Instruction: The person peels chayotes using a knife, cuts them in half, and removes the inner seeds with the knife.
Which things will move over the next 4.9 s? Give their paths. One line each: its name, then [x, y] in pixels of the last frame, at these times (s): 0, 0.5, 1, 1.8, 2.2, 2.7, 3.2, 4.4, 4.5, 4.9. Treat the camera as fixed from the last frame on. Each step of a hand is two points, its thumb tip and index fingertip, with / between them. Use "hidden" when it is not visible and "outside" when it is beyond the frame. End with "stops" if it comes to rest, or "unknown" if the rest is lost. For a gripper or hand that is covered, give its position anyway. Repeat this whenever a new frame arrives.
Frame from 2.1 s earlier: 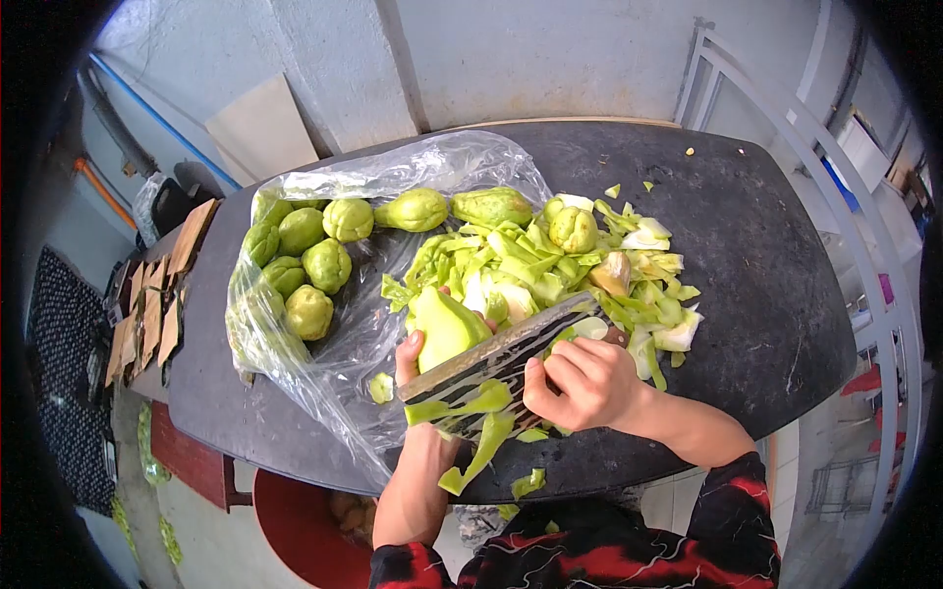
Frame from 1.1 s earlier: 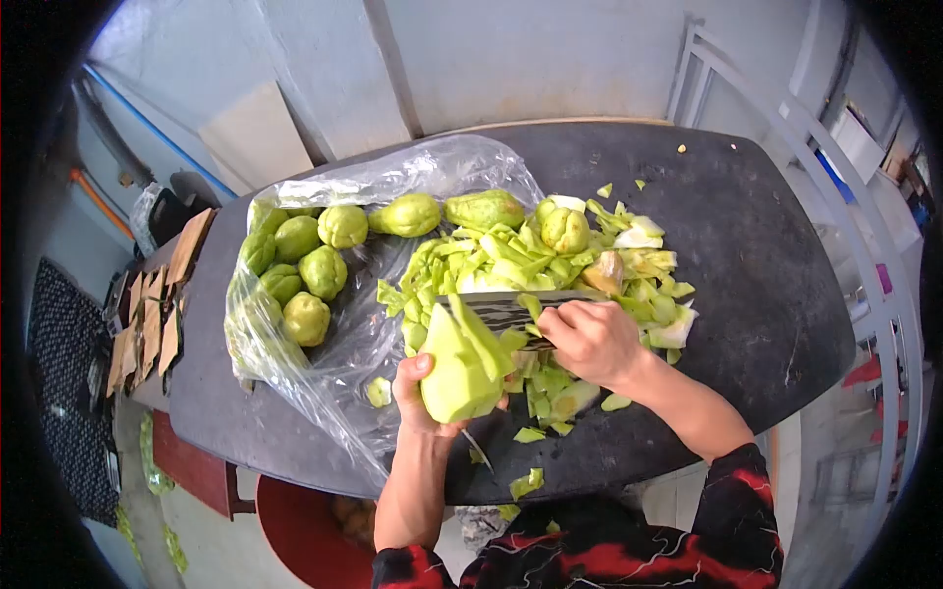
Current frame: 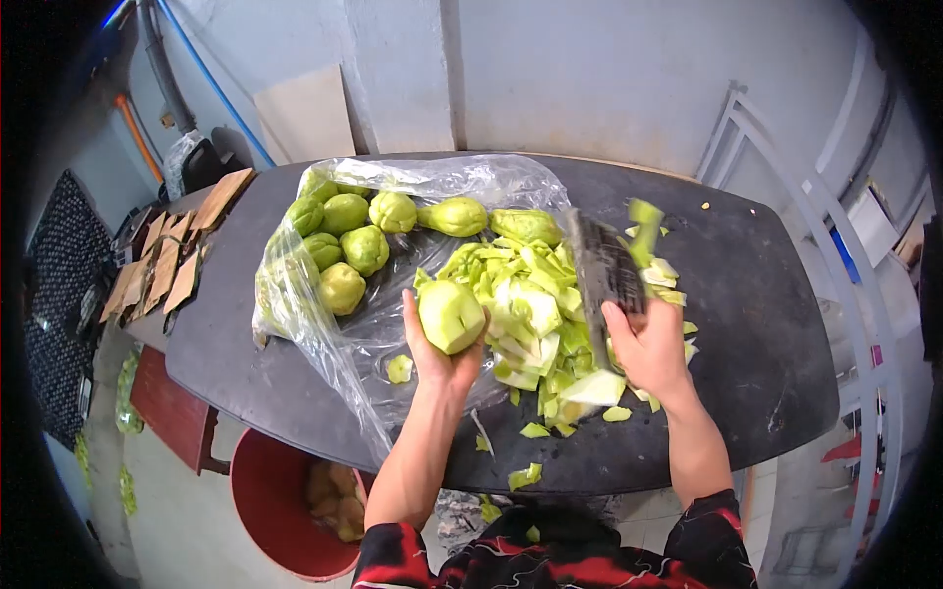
cleaver with wooden handle: [607, 277] [560, 313] [547, 320] [551, 340] [584, 311] [600, 312] [600, 316] [577, 316] [571, 322] [567, 329]
peeled chayote: [449, 315] [499, 291] [505, 305] [516, 321] [532, 318] [535, 323] [545, 330] [555, 333] [549, 325] [549, 346]
left hand: [402, 293]/[441, 286] [460, 264]/[490, 252] [471, 272]/[493, 263] [477, 281]/[493, 272] [491, 286]/[510, 284] [543, 346]/[535, 290] [555, 346]/[547, 294] [558, 342]/[547, 298] [548, 329]/[539, 293] [550, 351]/[556, 309]
right hand: [607, 312]/[614, 320] [568, 343]/[582, 352] [554, 349]/[567, 356] [552, 364]/[559, 359] [574, 354]/[579, 351] [557, 369]/[571, 329] [562, 371]/[573, 342] [550, 375]/[559, 352] [542, 370]/[552, 351] [549, 391]/[559, 361]

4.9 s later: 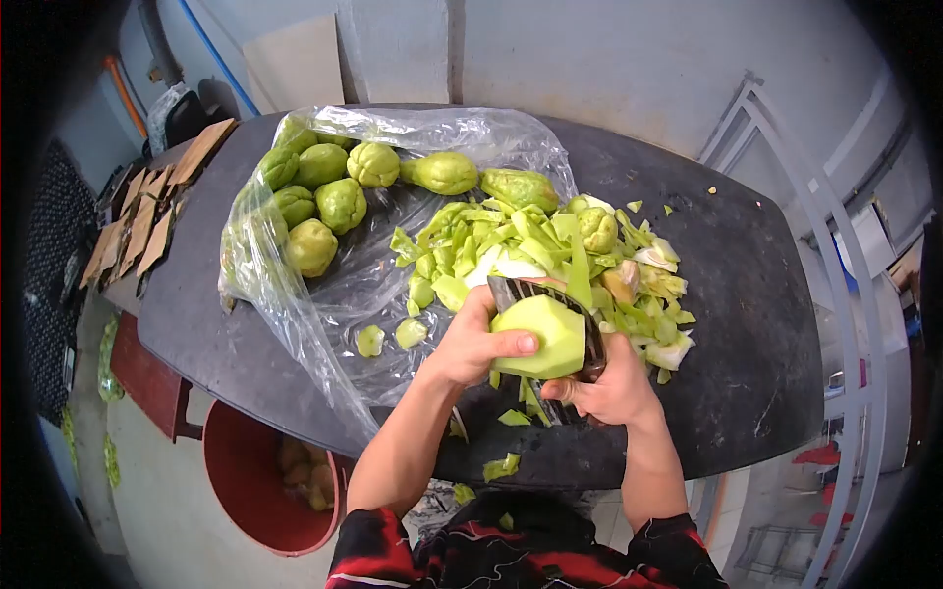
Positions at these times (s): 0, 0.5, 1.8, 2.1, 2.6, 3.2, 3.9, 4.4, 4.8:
cleaver with wooden handle: [563, 317] [533, 345] [615, 283] [647, 249] [563, 300] [545, 325] [555, 305] [535, 315] [492, 335]
peeled chayote: [541, 336] [539, 316] [466, 266] [471, 256] [462, 275] [458, 281] [501, 312] [428, 280] [482, 299]
peeled chayote half: hidden hidden [607, 243] [544, 297] stops
left hand: [542, 344]/[551, 290] [508, 300]/[531, 282] [418, 257]/[457, 233] [422, 251]/[471, 226] [423, 255]/[469, 236] [411, 270]/[459, 222] [471, 303]/[505, 255] [392, 297]/[386, 223] [426, 273]/[449, 247]
right hand: [537, 388]/[549, 351] [512, 379]/[529, 366] [602, 270]/[611, 281] [634, 259]/[639, 276] [575, 315]/[580, 343] [556, 343]/[569, 364] [556, 328]/[570, 356] [550, 352]/[567, 368] [511, 388]/[525, 379]

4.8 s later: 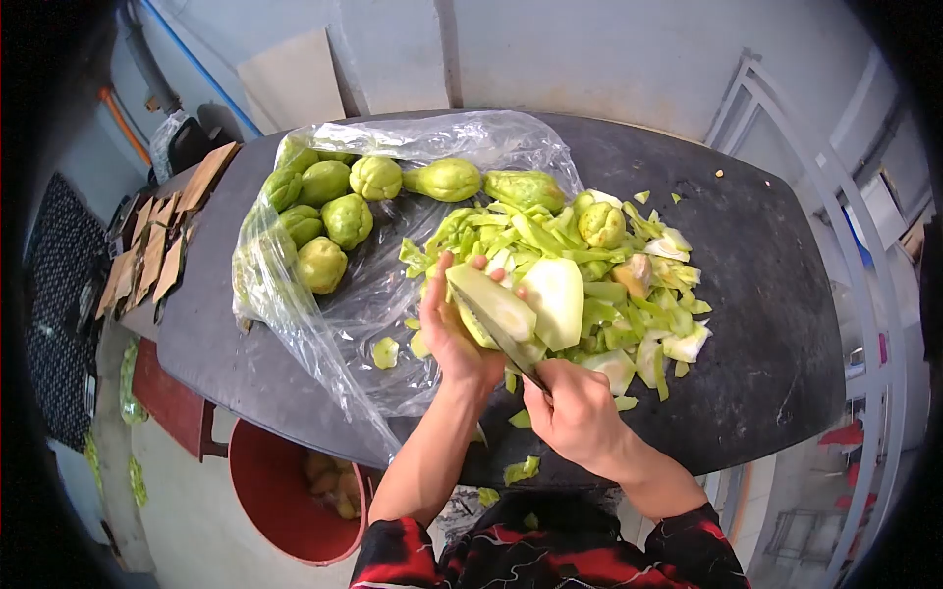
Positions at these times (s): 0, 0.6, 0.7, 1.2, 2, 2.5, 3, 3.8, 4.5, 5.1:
cleaver with wooden handle: [501, 342] [478, 382] [479, 379] [477, 376] [533, 316] [598, 279] [657, 264] [636, 347] [694, 318] [694, 318]
peeled chayote: [489, 306] [420, 305] [421, 306] [429, 308] [469, 311] [468, 286] [456, 293] [352, 484] hidden hidden
peeled chayote half: [553, 302] [553, 302] [553, 302] [553, 302] [553, 302] [553, 302] [553, 302] [553, 302] [553, 302] [506, 243]
left hand: [431, 285]/[454, 256] [366, 321]/[381, 246] [365, 328]/[380, 250] [374, 335]/[393, 252] [479, 323]/[443, 237] [424, 275]/[470, 242] [468, 314]/[460, 267] [356, 491]/[353, 478] [541, 328]/[598, 288] [492, 213]/[526, 204]
right hand: [523, 394]/[536, 384] [527, 410]/[529, 397] [529, 407]/[530, 396] [526, 405]/[528, 394] [549, 350]/[561, 356] [598, 313]/[601, 324] [651, 300]/[652, 313] [652, 364]/[665, 370] [700, 338]/[704, 348] [696, 339]/[698, 346]

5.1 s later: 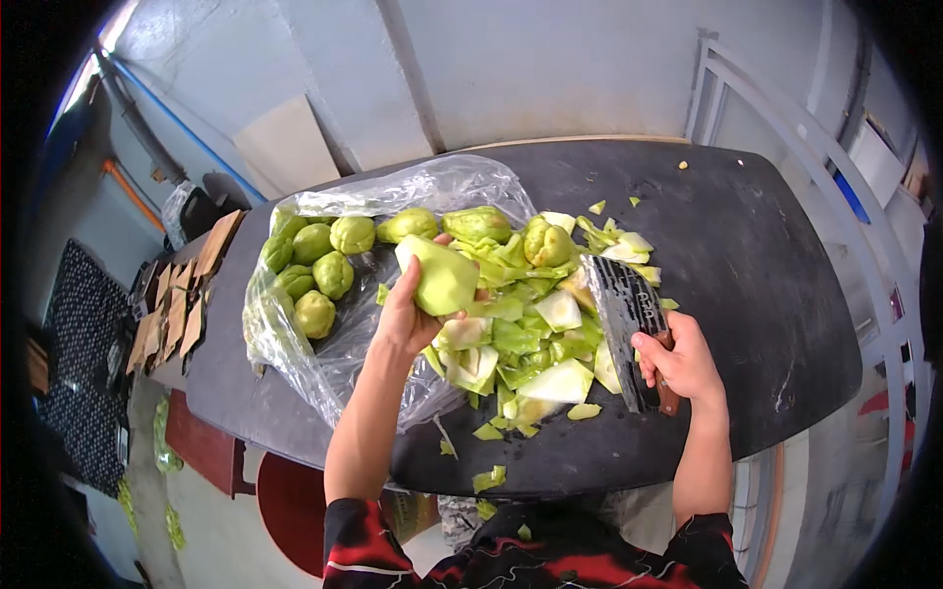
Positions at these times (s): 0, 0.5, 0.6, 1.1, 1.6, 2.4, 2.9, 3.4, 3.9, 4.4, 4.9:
cleaver with wooden handle: [629, 317] [604, 314] [592, 313] [511, 336] [515, 341] [512, 336] [505, 340] [466, 362] [456, 369] [460, 345] [514, 332]
peeled chayote half: [438, 277] [420, 277] [411, 279] [435, 293] [445, 304] [464, 322] [457, 329] [402, 319] [410, 319] [450, 319] [447, 317]
left hand: [409, 256]/[452, 240] [392, 276]/[423, 264] [373, 275]/[413, 255] [390, 282]/[425, 269] [396, 286]/[438, 269] [416, 300]/[461, 276] [406, 307]/[457, 278] [349, 329]/[376, 278] [358, 335]/[387, 285] [407, 323]/[432, 280] [436, 338]/[433, 265]
right hand: [634, 337]/[641, 344] [611, 335]/[624, 342] [599, 334]/[613, 342] [525, 343]/[540, 357] [527, 352]/[541, 364] [517, 348]/[524, 364] [510, 352]/[518, 364] [501, 397]/[507, 391] [498, 397]/[497, 384] [498, 384]/[500, 373] [530, 360]/[540, 369]

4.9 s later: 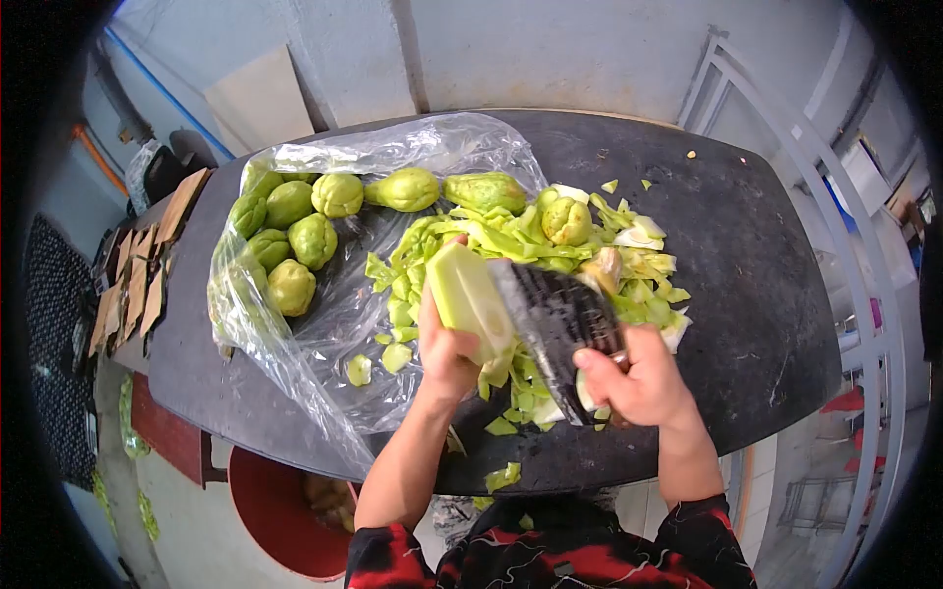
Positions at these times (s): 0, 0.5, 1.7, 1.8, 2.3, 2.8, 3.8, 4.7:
cleaver with wooden handle: [560, 324] [562, 332] [567, 327] [565, 324] [557, 312] [579, 299] [486, 390] [484, 353]
peeled chayote half: [469, 300] [467, 312] [514, 345] [514, 340] [503, 318] [491, 298] [426, 313] [478, 311]
left hand: [468, 331]/[456, 238] [441, 333]/[462, 243] [490, 371]/[516, 271] [486, 359]/[516, 299] [530, 314]/[510, 275] [526, 303]/[502, 264] [354, 340]/[391, 265] [433, 323]/[453, 269]
right hand: [580, 358]/[587, 366] [579, 356]/[593, 369] [574, 353]/[584, 367] [575, 353]/[587, 368] [568, 341]/[574, 352] [593, 303]/[594, 315] [532, 411]/[534, 399] [533, 395]/[538, 379]

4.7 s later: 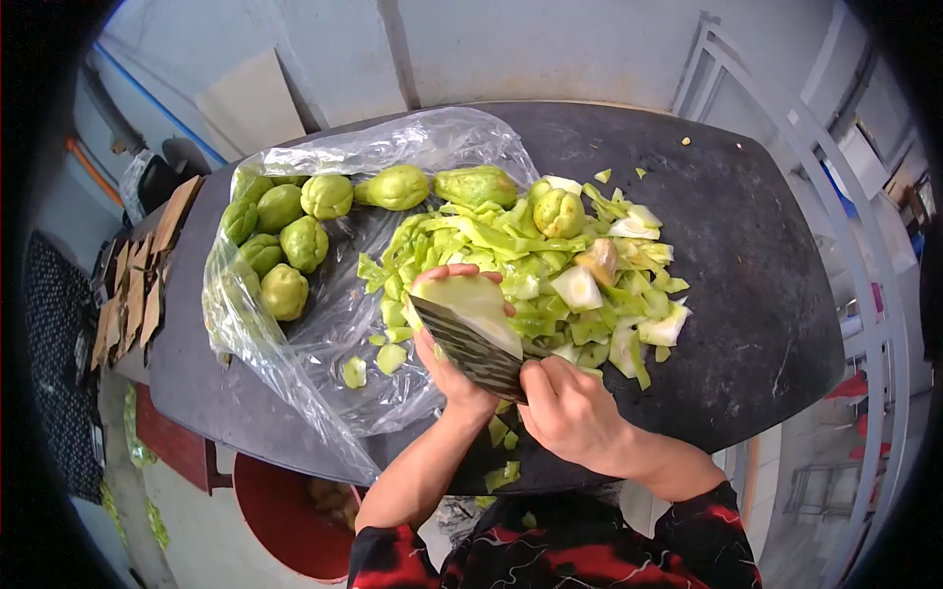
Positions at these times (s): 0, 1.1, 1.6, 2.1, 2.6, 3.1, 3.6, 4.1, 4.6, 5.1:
cleaver with wooden handle: [474, 353] [580, 284] [637, 259] [689, 253] [680, 253] [667, 258] [660, 270] [660, 269] [646, 272] [469, 380]
peeled chayote half: [466, 311] [477, 315] [408, 294] [255, 506] hidden hidden hidden hidden hidden hidden
unpeeled yellow-green chayote: [283, 292] [283, 292] [283, 292] [283, 292] [283, 292] [283, 292] [288, 297] [307, 293] [333, 259] [456, 292]
left hand: [419, 325]/[440, 268] [428, 299]/[473, 253] [373, 283]/[404, 240] [258, 510]/[240, 496] [290, 488]/[285, 480] [296, 310]/[287, 259] [291, 326]/[296, 266] [318, 324]/[306, 266] [297, 270]/[333, 219] [494, 321]/[445, 251]
right hand: [527, 394]/[531, 379] [592, 314]/[602, 315] [635, 294]/[636, 304] [688, 283]/[686, 296] [678, 285]/[682, 296] [663, 292]/[664, 296] [660, 300]/[675, 314] [663, 307]/[676, 314] [643, 309]/[657, 320] [531, 382]/[519, 382]

